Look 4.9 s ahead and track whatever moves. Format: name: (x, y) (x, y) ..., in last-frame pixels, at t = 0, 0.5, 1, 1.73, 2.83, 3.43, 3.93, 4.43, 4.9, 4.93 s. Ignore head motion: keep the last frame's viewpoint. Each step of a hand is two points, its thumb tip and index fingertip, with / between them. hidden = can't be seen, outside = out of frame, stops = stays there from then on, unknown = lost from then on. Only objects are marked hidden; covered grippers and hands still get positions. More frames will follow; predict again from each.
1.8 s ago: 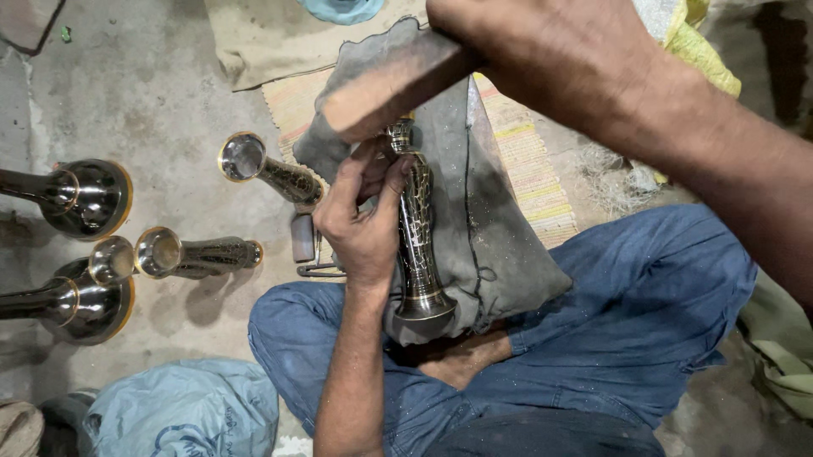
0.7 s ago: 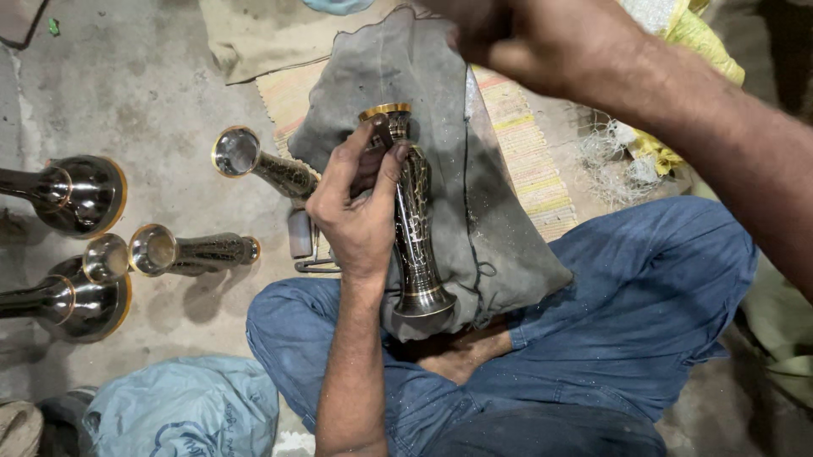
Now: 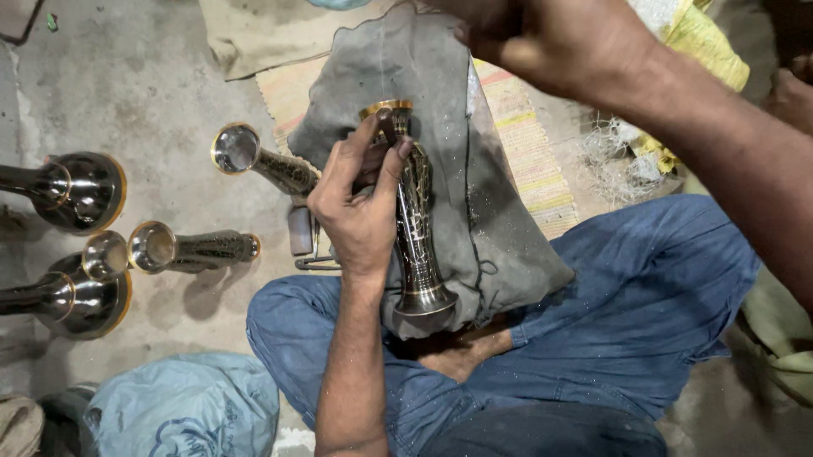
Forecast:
wooden mallet stick: (476, 13) (486, 9) (496, 4) hidden (430, 73) (435, 82) (435, 75) (457, 101) (433, 80) (427, 78)
small metal chisel: (387, 128) (381, 138) (386, 138) (388, 136) (398, 139) (401, 141) (402, 139) (383, 149) (392, 156) (388, 148)
left hand: (402, 149)/(375, 117) (396, 154)/(376, 128) (402, 155)/(377, 124) (403, 154)/(378, 125) (413, 154)/(392, 128) (413, 154)/(392, 124) (415, 156)/(397, 134) (405, 163)/(378, 136) (408, 161)/(386, 144) (407, 162)/(383, 142)

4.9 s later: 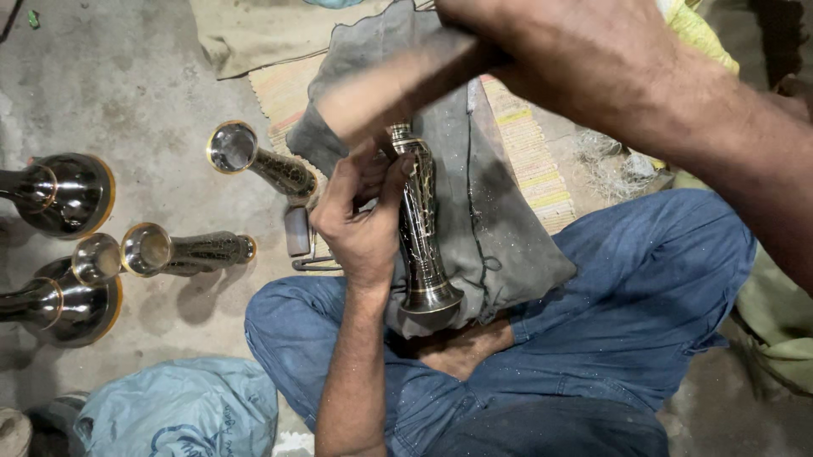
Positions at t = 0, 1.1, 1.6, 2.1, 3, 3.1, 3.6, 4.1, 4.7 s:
wooden mallet stick: (426, 76) (431, 61) (432, 51) (434, 68) (438, 96) (469, 37) (449, 45) (441, 89) (518, 58)
left hand: (405, 161)/(382, 141) (402, 161)/(379, 141) (402, 162)/(377, 131) (403, 164)/(378, 130) (407, 168)/(387, 143) (406, 167)/(384, 136) (406, 172)/(388, 144) (395, 178)/(380, 146) (398, 179)/(388, 140)

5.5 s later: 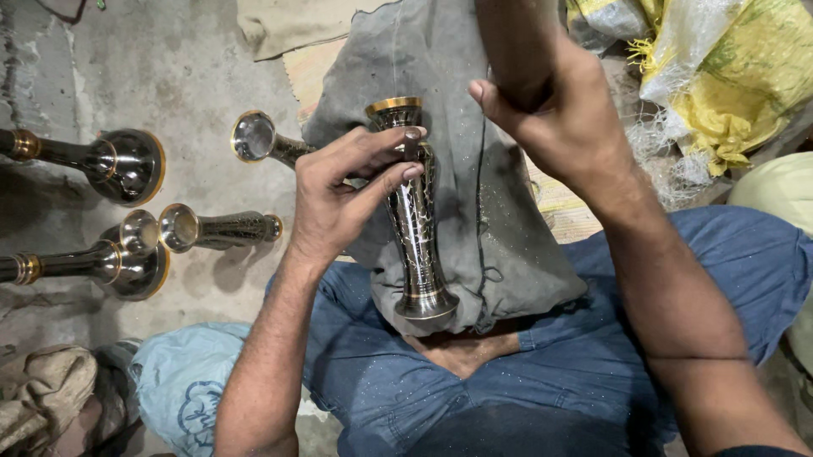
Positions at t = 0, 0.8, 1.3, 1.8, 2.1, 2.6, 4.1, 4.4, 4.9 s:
wooden mallet stick: (521, 44) (468, 107) (492, 75) (472, 118) (468, 91) (544, 42) (474, 102) (481, 102) (495, 70)
small metal chisel: (412, 147) (410, 158) (409, 150) (391, 138) (381, 131) (402, 138) (401, 149) (400, 150) (399, 143)
left hand: (411, 172)/(407, 133) (412, 176)/(408, 140) (412, 172)/(405, 133) (408, 179)/(406, 145) (394, 157)/(383, 118) (407, 162)/(396, 122) (404, 165)/(401, 126) (401, 164)/(401, 135) (398, 163)/(402, 129)
right hand: (477, 98)/(500, 54) (489, 111)/(494, 69) (489, 100)/(504, 80) (496, 118)/(505, 77) (502, 95)/(508, 63) (496, 74)/(514, 45) (522, 96)/(520, 60) (516, 95)/(522, 60) (508, 98)/(522, 68)

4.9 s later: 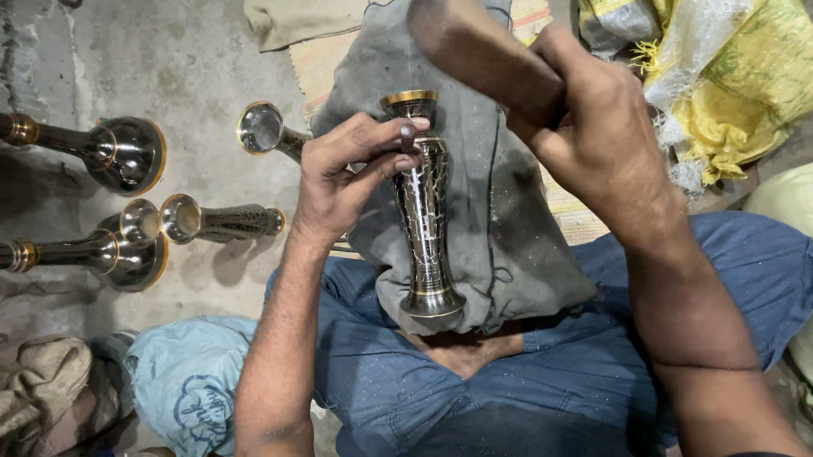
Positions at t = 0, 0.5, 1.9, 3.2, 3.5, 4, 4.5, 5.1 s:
wooden mallet stick: (506, 70) (470, 105) (597, 22) (523, 40) (480, 92) (461, 91) (415, 131) (486, 87)
small metal chisel: (406, 140) (408, 147) (425, 119) (426, 121) (423, 133) (412, 134) (390, 175) (421, 163)
left hand: (405, 160)/(411, 126) (403, 161)/(401, 139) (424, 147)/(412, 103) (424, 150)/(418, 110) (423, 152)/(422, 115) (408, 159)/(403, 134) (396, 191)/(375, 164) (420, 186)/(410, 151)
right hand: (517, 98)/(533, 69) (500, 106)/(506, 77) (540, 47)/(560, 19) (515, 85)/(531, 62) (520, 92)/(528, 70) (484, 117)/(491, 70) (409, 172)/(423, 81) (521, 87)/(530, 56)

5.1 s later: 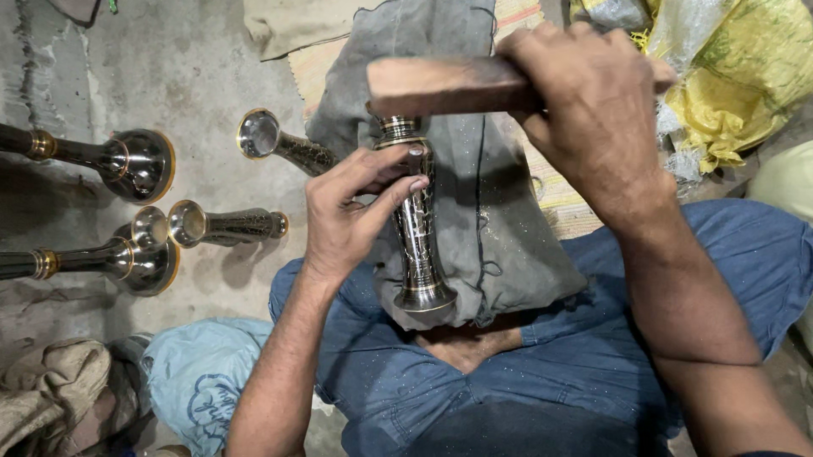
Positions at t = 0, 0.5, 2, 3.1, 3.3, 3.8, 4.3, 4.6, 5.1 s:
wooden mallet stick: (476, 85) (497, 66) (453, 125) (468, 91) (524, 52) (536, 48) (500, 61) (448, 124) (425, 113)
small metal chisel: (415, 161) (415, 161) (413, 173) (415, 160) (415, 157) (412, 155) (409, 159) (406, 171) (363, 192)
left hand: (415, 184)/(404, 150) (414, 185)/(404, 147) (415, 186)/(408, 151) (414, 183)/(408, 148) (414, 183)/(408, 147) (410, 182)/(403, 143) (409, 182)/(404, 144) (406, 185)/(401, 153) (380, 204)/(354, 177)
right hand: (510, 83)/(517, 53) (484, 103)/(496, 69) (485, 120)/(490, 83) (490, 90)/(508, 81) (486, 103)/(501, 81) (475, 92)/(499, 68) (483, 99)/(499, 75) (484, 121)/(483, 82) (422, 172)/(418, 91)

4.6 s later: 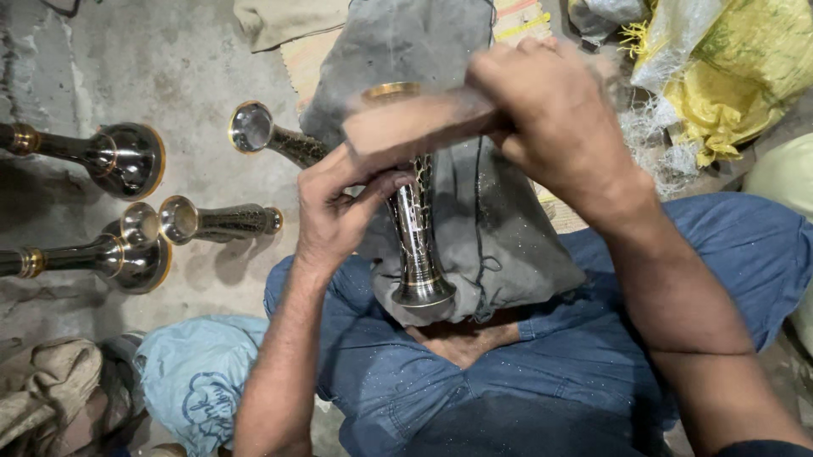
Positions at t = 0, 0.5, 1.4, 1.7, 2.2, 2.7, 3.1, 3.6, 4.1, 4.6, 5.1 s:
wooden mallet stick: (445, 118) (422, 107) (458, 56) (463, 127) (458, 125) (455, 127) (462, 124) (495, 97) (523, 127) (545, 116) (502, 100)
small metal chisel: (403, 166) (358, 188) (395, 176) hidden hidden hidden hidden (433, 167) (441, 167) (429, 161) (418, 176)
left hand: (402, 181)/(397, 148) (376, 200)/(350, 173) (404, 193)/(388, 165) (406, 193)/(391, 173) (407, 190)/(390, 161) (415, 191)/(400, 164) (422, 192)/(410, 166) (433, 193)/(421, 165) (453, 182)/(439, 140) (440, 177)/(422, 141) (443, 183)/(418, 154)
right hand: (482, 115)/(481, 75) (418, 168)/(414, 84) (481, 110)/(488, 55) (494, 116)/(493, 81) (486, 117)/(485, 75) (491, 125)/(493, 81) (500, 127)/(505, 92) (514, 128)/(513, 96) (555, 133)/(565, 106) (563, 120)/(586, 97) (543, 83)/(563, 57)

